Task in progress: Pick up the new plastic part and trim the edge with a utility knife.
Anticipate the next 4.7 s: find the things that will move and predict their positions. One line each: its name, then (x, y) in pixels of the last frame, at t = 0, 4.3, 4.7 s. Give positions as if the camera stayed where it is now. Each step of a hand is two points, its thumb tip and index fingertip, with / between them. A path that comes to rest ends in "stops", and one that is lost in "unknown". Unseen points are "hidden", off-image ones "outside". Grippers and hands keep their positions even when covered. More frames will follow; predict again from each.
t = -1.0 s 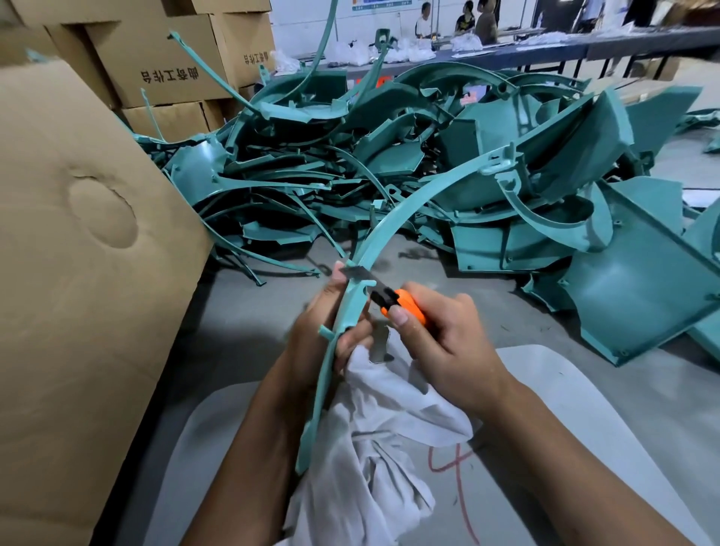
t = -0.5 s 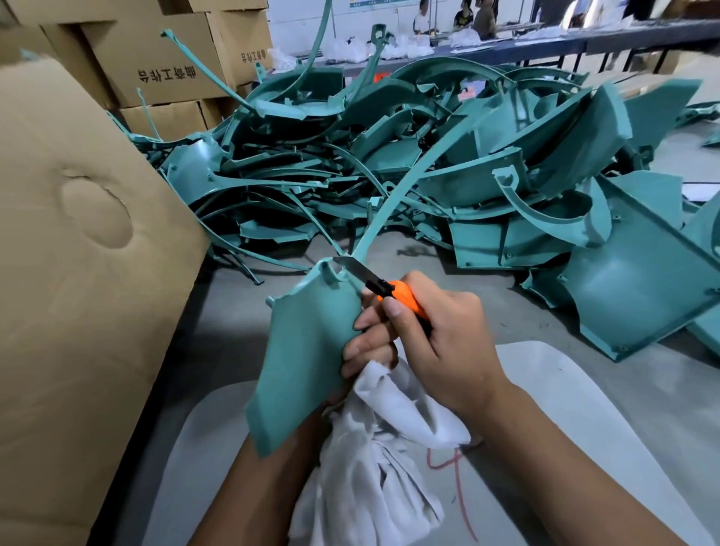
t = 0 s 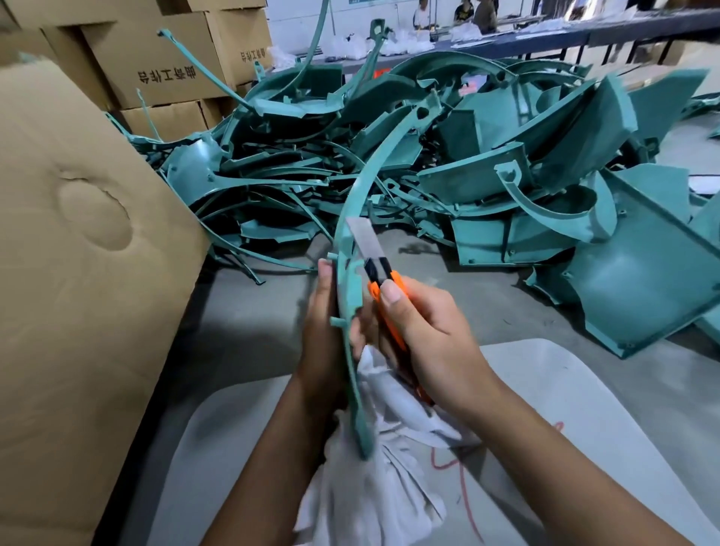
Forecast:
orange utility knife: (390, 304) (499, 239) (506, 243)
right hand: (383, 284)/(365, 319) (503, 240)/(504, 227) (510, 258)/(511, 236)

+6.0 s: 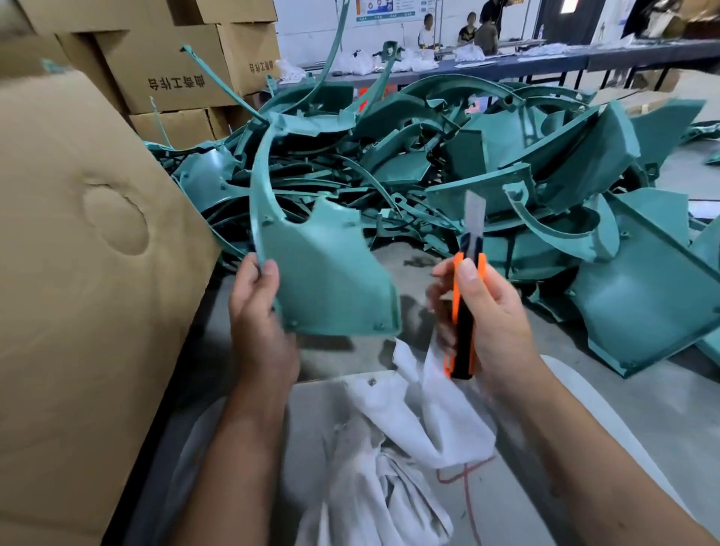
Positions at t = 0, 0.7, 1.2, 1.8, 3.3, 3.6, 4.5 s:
teal plastic panel with curved arm: (321, 270) (403, 268) (432, 254) (405, 256) (393, 233) (394, 232) (259, 231)
orange utility knife: (466, 298) (481, 308) (517, 287) (513, 282) (464, 280) (452, 289) (439, 308)
left hand: (275, 265)/(288, 249) (400, 300)/(390, 284) (384, 295)/(396, 285) (338, 363)/(367, 320) (336, 299)/(371, 297) (331, 297)/(369, 299) (379, 282)/(384, 270)
right hand: (460, 263)/(437, 277) (480, 248)/(454, 278) (479, 261)/(485, 272) (470, 259)/(473, 264) (443, 271)/(450, 308) (434, 279)/(445, 316) (391, 331)/(402, 317)

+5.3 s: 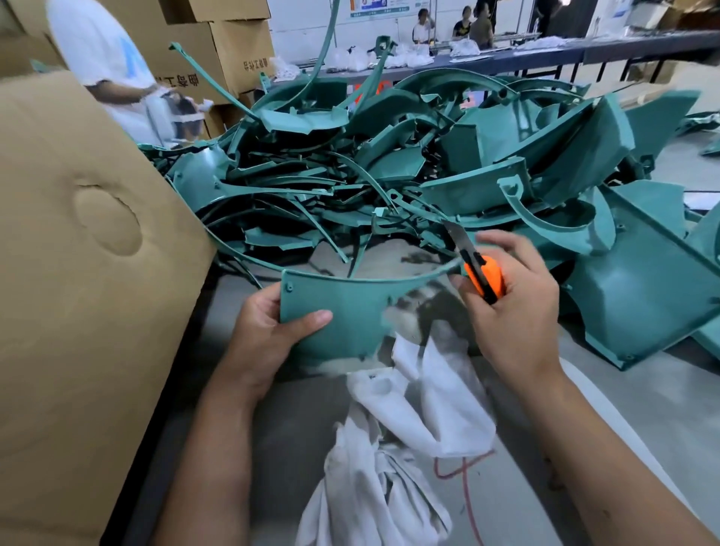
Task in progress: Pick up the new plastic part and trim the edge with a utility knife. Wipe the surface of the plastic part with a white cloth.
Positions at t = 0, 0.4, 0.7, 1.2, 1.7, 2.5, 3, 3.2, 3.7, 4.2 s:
teal plastic panel with curved arm: (340, 315) (357, 291) (353, 295) (321, 307) (310, 323) (318, 305) (338, 299) (308, 287) (293, 281) (337, 317)
orange utility knife: (484, 276) (421, 309) (467, 281) (489, 271) (506, 271) (474, 281) (438, 292) (468, 303) (532, 353) (532, 353)
white cloth: (391, 445) (391, 445) (391, 445) (391, 445) (391, 445) (391, 445) (391, 445) (391, 445) (364, 477) (447, 310)
left hand: (335, 322)/(325, 287) (355, 301)/(349, 301) (348, 308)/(329, 307) (310, 320)/(284, 315) (289, 332)/(271, 321) (282, 284)/(294, 279) (286, 266)/(314, 282) (250, 261)/(293, 272) (258, 265)/(277, 270) (323, 309)/(324, 283)
right hand: (458, 274)/(461, 264) (393, 306)/(412, 317) (444, 267)/(465, 299) (468, 256)/(476, 289) (492, 254)/(504, 293) (461, 274)/(469, 275) (425, 281)/(425, 285) (452, 299)/(464, 285) (367, 508)/(333, 442) (459, 295)/(441, 285)

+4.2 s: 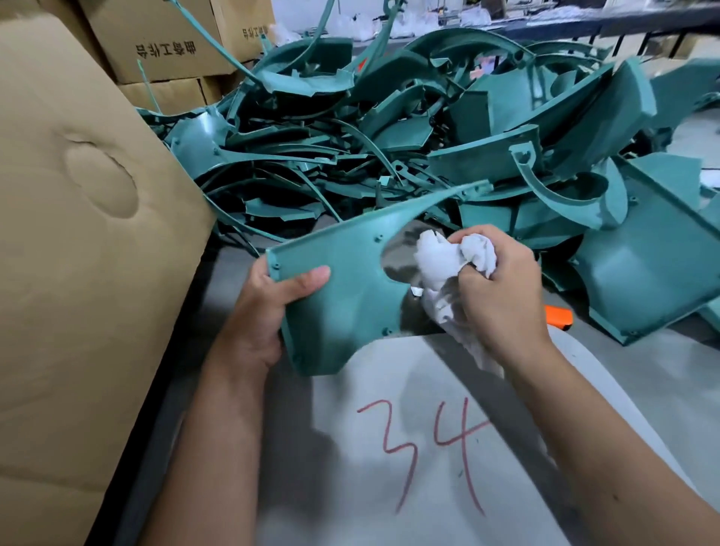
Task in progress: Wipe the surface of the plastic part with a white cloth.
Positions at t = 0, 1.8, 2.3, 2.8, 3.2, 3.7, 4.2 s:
teal plastic panel with curved arm: (341, 287) (380, 266) (375, 267) (340, 242) (387, 263) (370, 252) (360, 238)
white cloth: (452, 281) hidden (431, 295) (388, 304) (448, 279) (436, 291) (430, 290)
left hand: (327, 278)/(328, 253) (353, 234)/(341, 237) (347, 238)/(339, 239) (312, 236)/(320, 246) (368, 251)/(362, 248) (345, 230)/(349, 224) (324, 235)/(326, 228)

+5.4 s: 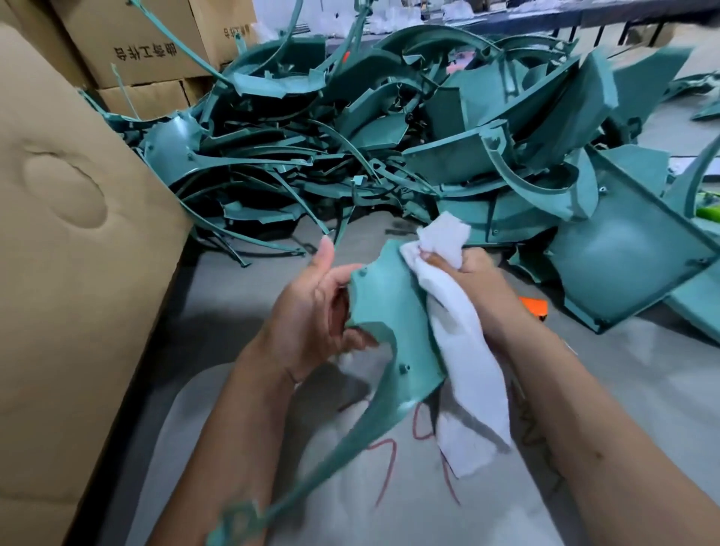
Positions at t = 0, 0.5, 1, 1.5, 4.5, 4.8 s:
teal plastic panel with curved arm: (396, 315) (379, 288) (390, 268) (336, 257) (270, 231) (289, 234)
white cloth: (464, 338) (465, 337) (466, 305) (427, 321) (357, 381) (394, 380)
left hand: (347, 243)/(397, 278) (338, 261)/(337, 259) (347, 269)/(362, 273) (328, 257)/(326, 247) (236, 241)/(219, 253) (254, 237)/(239, 249)
right hand: (417, 251)/(428, 279) (420, 254)/(441, 288) (439, 248)/(451, 267) (392, 261)/(416, 299) (337, 353)/(366, 357) (373, 361)/(383, 363)

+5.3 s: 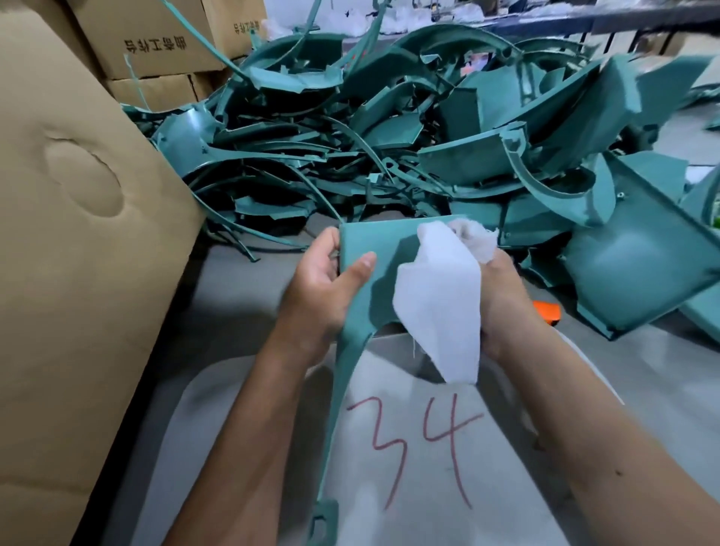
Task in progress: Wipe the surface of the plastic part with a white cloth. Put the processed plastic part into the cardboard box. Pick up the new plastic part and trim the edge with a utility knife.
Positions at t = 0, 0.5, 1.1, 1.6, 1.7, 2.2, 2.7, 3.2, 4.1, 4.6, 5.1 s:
teal plastic panel with curved arm: (382, 265) (304, 217) (81, 51) hidden hidden hidden hidden hidden hidden hidden hidden
white cloth: (444, 293) (417, 308) (429, 357) stops
teal plastic panel with curved arm: (633, 249) (633, 249) (633, 249) (633, 249) (633, 249) (633, 249) (633, 249) (633, 249) (633, 249) (633, 249) (671, 223)
left hand: (371, 257)/(372, 248) (265, 230)/(265, 228) (63, 53)/outside unknown
right hand: (436, 236)/(430, 254) (410, 249)/(408, 271) (328, 60)/(241, 88) outside outside outside (411, 263)/(413, 269) (378, 244)/(393, 221) (521, 173)/(567, 129) (704, 231)/outside (580, 219)/(588, 215)

